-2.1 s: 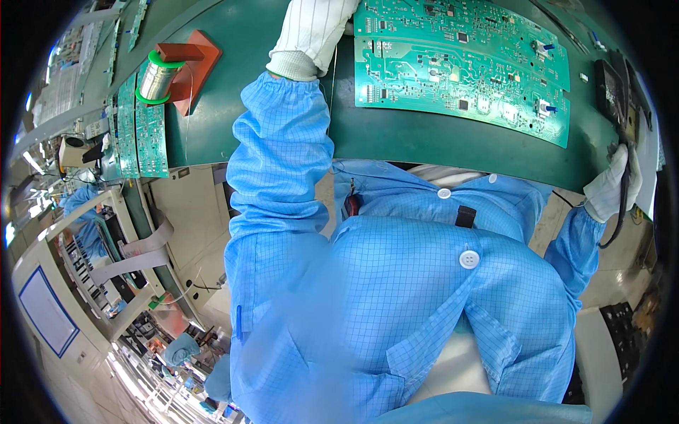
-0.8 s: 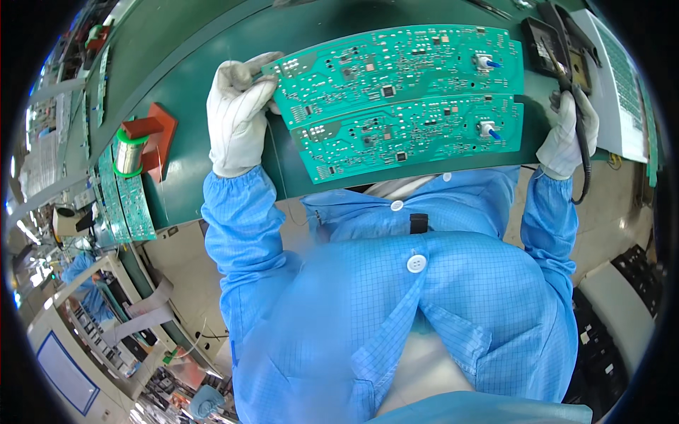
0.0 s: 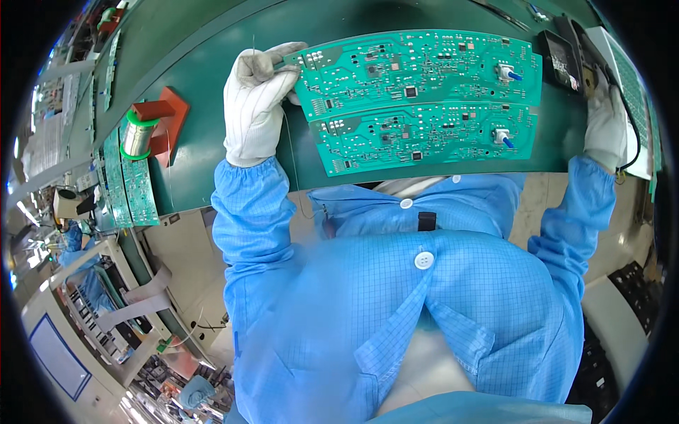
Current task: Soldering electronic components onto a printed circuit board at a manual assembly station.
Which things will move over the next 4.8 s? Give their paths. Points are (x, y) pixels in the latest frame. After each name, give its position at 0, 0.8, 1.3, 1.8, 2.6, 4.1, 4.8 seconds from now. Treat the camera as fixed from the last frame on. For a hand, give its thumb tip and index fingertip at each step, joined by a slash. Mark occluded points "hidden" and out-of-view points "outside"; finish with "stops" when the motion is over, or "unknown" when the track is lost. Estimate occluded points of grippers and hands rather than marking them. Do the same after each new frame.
green double circuit board panel with two knobs: (419, 104) (456, 110) (451, 114) (452, 124) (475, 140) (124, 23) outside
black soldering iron: (605, 72) (621, 80) stops
thin solder wire strand: (254, 47) (246, 102) (317, 51) (319, 56) (330, 42) (106, 118) (212, 39)
left hand: (292, 67)/(269, 71) (317, 124)/(270, 133) (322, 85)/(313, 60) (328, 90)/(319, 71) (371, 100)/(337, 76) (66, 63)/(65, 78) (195, 38)/(223, 50)
right hand: (610, 96)/(605, 79) (555, 115)/(552, 89) (546, 112)/(542, 89) (543, 115)/(543, 93) (564, 119)/(565, 89) unknown

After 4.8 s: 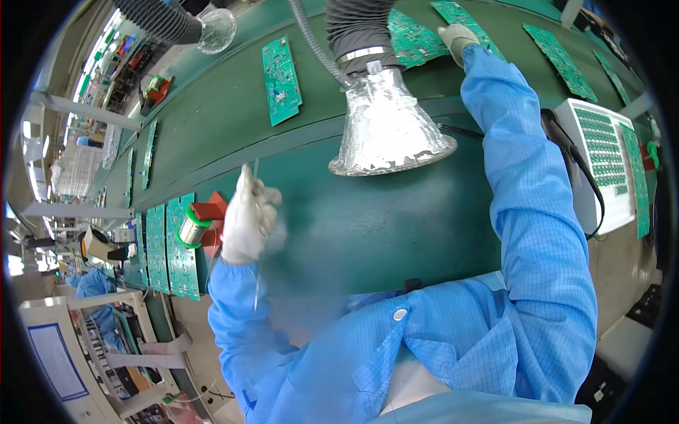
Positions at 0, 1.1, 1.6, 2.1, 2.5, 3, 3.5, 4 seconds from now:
green double circuit board panel: (416, 40) (427, 229) (392, 212) (399, 234) stops
thin solder wire strand: (256, 172) (394, 288) (362, 245) (380, 270) (474, 230) (438, 222) (424, 199) (442, 213)
rotary encoder with blue shaft: hidden hidden hidden hidden (473, 238) (430, 235) (418, 226) (428, 227)
left hand: (244, 170)/(263, 180) (402, 311)/(385, 293) (361, 274)/(354, 266) (396, 282)/(381, 276) (474, 259)/(466, 230) (445, 244)/(424, 223) (435, 239)/(417, 214) (423, 234)/(423, 224)
right hand: (438, 30)/(452, 29) (451, 287)/(455, 274) (624, 162)/(625, 162) (642, 166)/(635, 165) (484, 244)/(463, 245) (453, 233)/(450, 217) (436, 191)/(438, 179) (435, 193)/(436, 179)

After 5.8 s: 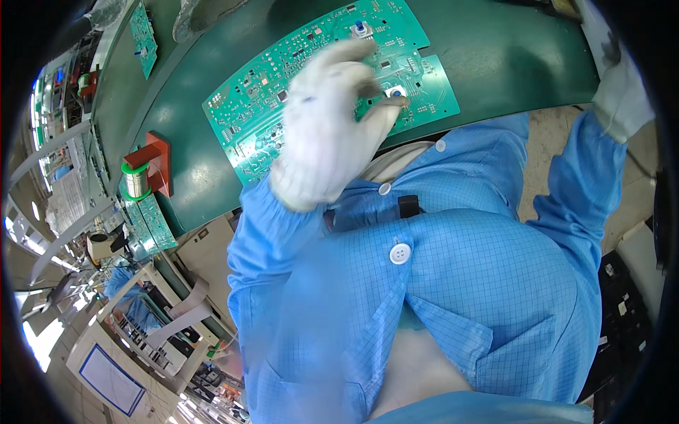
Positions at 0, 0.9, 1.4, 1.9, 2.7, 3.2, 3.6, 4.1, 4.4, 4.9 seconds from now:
black soldering iron: hidden (483, 73) (478, 76) (478, 73) (478, 72) (485, 70) (482, 69) (405, 93) (403, 86) (403, 84)
thin solder wire strand: hidden outside (365, 1) (374, 5) outside (373, 5) outside (349, 25) (357, 20) (359, 23)
left hand: (387, 93)/(366, 74) outside outside outside (358, 13)/(344, 6) (375, 19)/(340, 23) (350, 9)/(334, 8) (324, 29)/(312, 32) (336, 25)/(322, 27) (340, 32)/(329, 26)
right hand: (595, 36)/(592, 28) (464, 74)/(463, 52) (446, 73)/(452, 53) (445, 72)/(452, 51) (447, 73)/(452, 53) (451, 72)/(461, 53) (454, 69)/(466, 51) (397, 82)/(391, 67) (397, 76)/(388, 59) (396, 74)/(389, 57)

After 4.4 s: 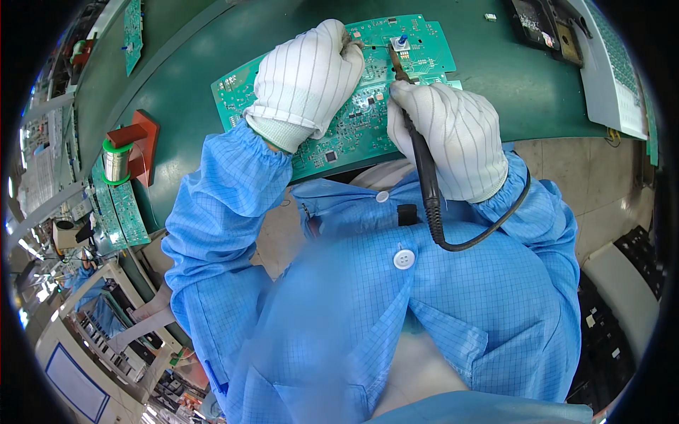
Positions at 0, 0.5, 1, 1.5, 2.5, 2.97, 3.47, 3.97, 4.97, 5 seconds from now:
black soldering iron: (413, 124) (414, 123) (415, 122) (407, 123) (498, 73) (503, 63) (504, 72) (490, 86) (491, 107) (491, 107)
thin solder wire strand: (372, 45) (373, 48) (377, 47) (382, 25) (375, 28) (363, 66) (370, 66) (369, 66) (371, 75) (371, 76)
left hand: (351, 46)/(335, 44) (352, 53)/(343, 45) (357, 53)/(347, 46) (369, 30)/(353, 30) (389, 40)/(344, 37) (349, 73)/(337, 72) (346, 72)/(340, 70) (346, 63)/(336, 62) (344, 76)/(341, 71) (344, 76)/(341, 72)
right hand: (403, 109)/(401, 94) (403, 107)/(403, 91) (397, 102)/(413, 100) (400, 107)/(397, 90) (479, 70)/(480, 56) (491, 58)/(485, 47) (489, 76)/(482, 61) (480, 101)/(478, 87) (477, 122)/(475, 103) (477, 122)/(475, 103)

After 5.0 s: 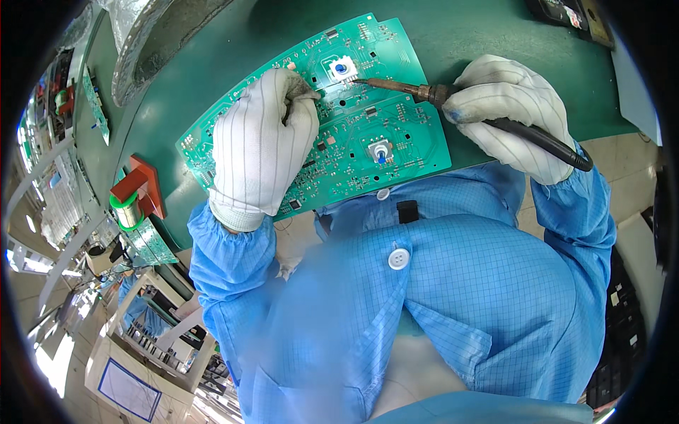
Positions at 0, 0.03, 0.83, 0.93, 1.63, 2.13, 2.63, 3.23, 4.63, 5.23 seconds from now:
green double circuit board panel: (313, 119) (313, 119) (313, 119) (313, 119) (313, 119) (313, 119) (321, 119) (299, 65) stops
black soldering iron: (477, 110) (477, 111) (474, 123) (478, 121) (475, 121) (474, 125) (512, 118) (512, 131) (496, 135) (495, 131)
thin solder wire strand: (331, 87) (331, 87) (334, 89) (335, 88) (338, 85) (343, 85) (343, 75) (259, 28) (392, 65) (371, 41)
left hand: (299, 97)/(295, 92) (300, 97)/(295, 93) (308, 100)/(301, 96) (309, 99)/(302, 96) (314, 97)/(306, 91) (322, 97)/(313, 89) (315, 81)/(311, 73) (230, 77)/(275, 65) (394, 57)/(368, 24) (351, 50)/(323, 43)
right hand: (462, 129)/(454, 111) (462, 129)/(454, 111) (461, 140)/(451, 122) (462, 139)/(452, 122) (463, 142)/(449, 123) (465, 145)/(449, 128) (493, 130)/(486, 110) (484, 122)/(503, 104) (465, 128)/(474, 112) (464, 125)/(478, 106)

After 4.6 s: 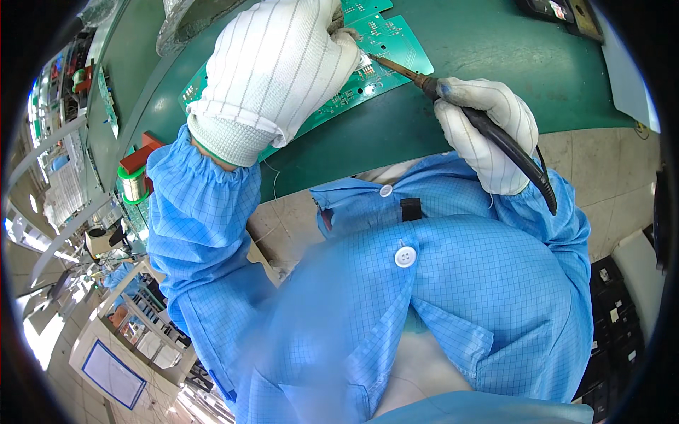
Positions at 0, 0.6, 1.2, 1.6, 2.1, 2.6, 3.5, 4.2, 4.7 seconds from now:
black soldering iron: (469, 112) (471, 113) (472, 111) (484, 112) (401, 162) (389, 148) (396, 146) (392, 143) (446, 145)
thin solder wire strand: (360, 40) (359, 35) (351, 36) (358, 28) (340, 63) (338, 61) (350, 58) (346, 14) (340, 34)
left hand: (363, 36)/(340, 11) (342, 42)/(320, 35) (374, 63)/(319, 53) (341, 50)/(322, 47) (319, 71)/(306, 72) (320, 71)/(306, 68) (330, 66)/(321, 59) (380, 27)/(319, 40) (350, 60)/(319, 46)
right hand: (442, 108)/(446, 91) (444, 109)/(454, 90) (445, 108)/(444, 95) (453, 110)/(461, 94) (391, 128)/(381, 125) (379, 120)/(367, 110) (383, 114)/(372, 105) (383, 115)/(370, 99) (424, 121)/(418, 111)

